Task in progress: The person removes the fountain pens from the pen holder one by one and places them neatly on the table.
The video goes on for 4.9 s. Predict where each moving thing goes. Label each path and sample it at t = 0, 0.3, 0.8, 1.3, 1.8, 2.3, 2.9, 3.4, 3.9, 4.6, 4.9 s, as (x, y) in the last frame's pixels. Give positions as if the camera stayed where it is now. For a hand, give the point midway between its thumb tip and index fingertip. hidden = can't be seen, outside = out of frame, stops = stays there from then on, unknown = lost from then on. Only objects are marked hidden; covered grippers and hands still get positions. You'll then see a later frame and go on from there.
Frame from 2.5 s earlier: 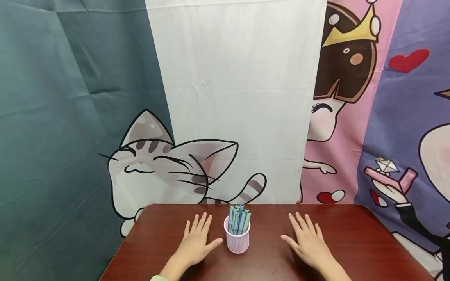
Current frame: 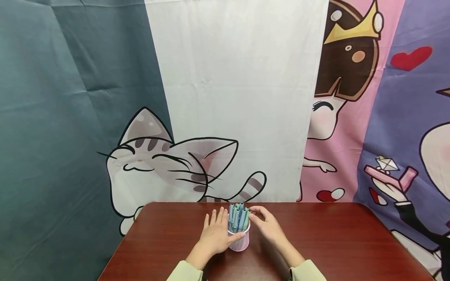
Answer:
green fountain pen: (245, 222) (245, 222) (246, 223) (246, 223) (247, 221) (254, 209) (266, 222) (267, 231) (265, 237) (263, 243) (263, 244)
right hand: (249, 214) (249, 214) (247, 216) (247, 217) (250, 210) (262, 193) (266, 201) (267, 209) (265, 217) (262, 224) (261, 226)

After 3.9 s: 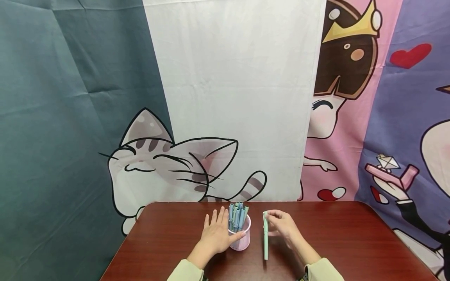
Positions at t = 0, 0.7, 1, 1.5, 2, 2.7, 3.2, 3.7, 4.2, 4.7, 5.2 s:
green fountain pen: (266, 236) (263, 242) (263, 243) (262, 245) (259, 246) stops
right hand: (265, 216) (262, 223) (262, 226) (258, 229) (258, 231) (258, 232) (258, 231) (254, 216) (250, 210) (247, 212) (246, 212)

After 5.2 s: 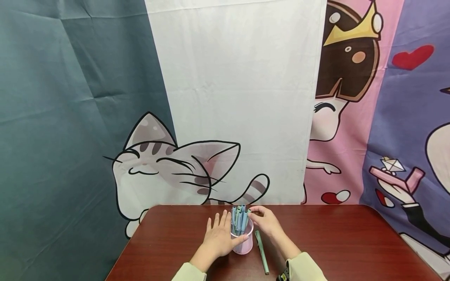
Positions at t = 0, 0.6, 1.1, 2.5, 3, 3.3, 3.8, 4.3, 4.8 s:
green fountain pen: (247, 222) (247, 221) (251, 214) (273, 224) (276, 235) (277, 239) (275, 246) (275, 249) (275, 250)
right hand: (248, 215) (249, 212) (253, 200) (271, 202) (272, 214) (273, 220) (272, 227) (271, 231) (272, 233)

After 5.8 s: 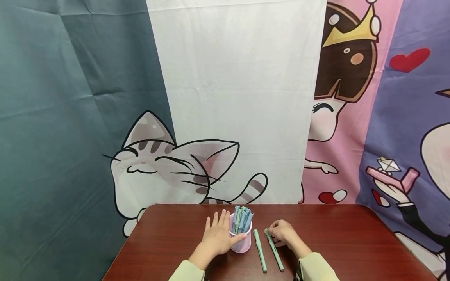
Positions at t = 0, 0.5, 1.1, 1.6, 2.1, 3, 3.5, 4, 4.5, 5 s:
blue fountain pen: (247, 224) (247, 224) (247, 224) (247, 224) (247, 224) (247, 224) (247, 224) (249, 220) (257, 210) (266, 208)
right hand: (270, 233) (269, 233) (267, 227) (258, 217) (252, 216) (249, 217) (249, 218) (252, 208) (261, 195) (266, 191)

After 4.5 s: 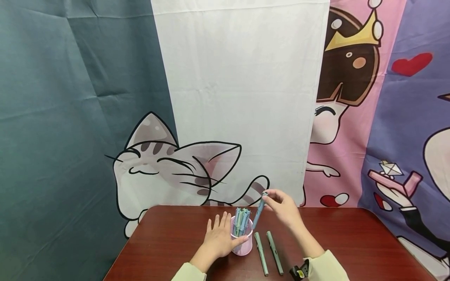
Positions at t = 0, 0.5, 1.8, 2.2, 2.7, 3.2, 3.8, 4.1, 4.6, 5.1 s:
blue fountain pen: (259, 212) (268, 210) (289, 231) (292, 236) (291, 240) (290, 246) (289, 248) (289, 249) stops
right hand: (263, 197) (268, 193) (285, 208) (285, 215) (285, 221) (283, 226) (284, 231) stops

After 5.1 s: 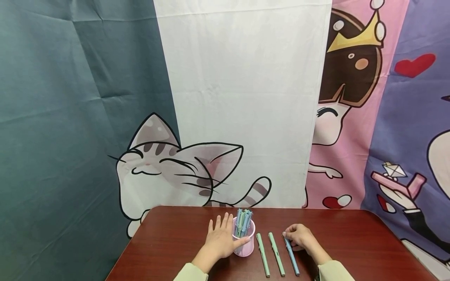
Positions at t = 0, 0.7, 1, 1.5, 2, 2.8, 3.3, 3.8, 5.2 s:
blue fountain pen: (248, 224) (248, 224) (248, 224) (248, 224) (248, 224) (248, 224) (248, 224) (249, 222) (269, 223)
right hand: (285, 236) (280, 226) (272, 221) (262, 216) (256, 213) (250, 216) (249, 216) (251, 213) (272, 204)

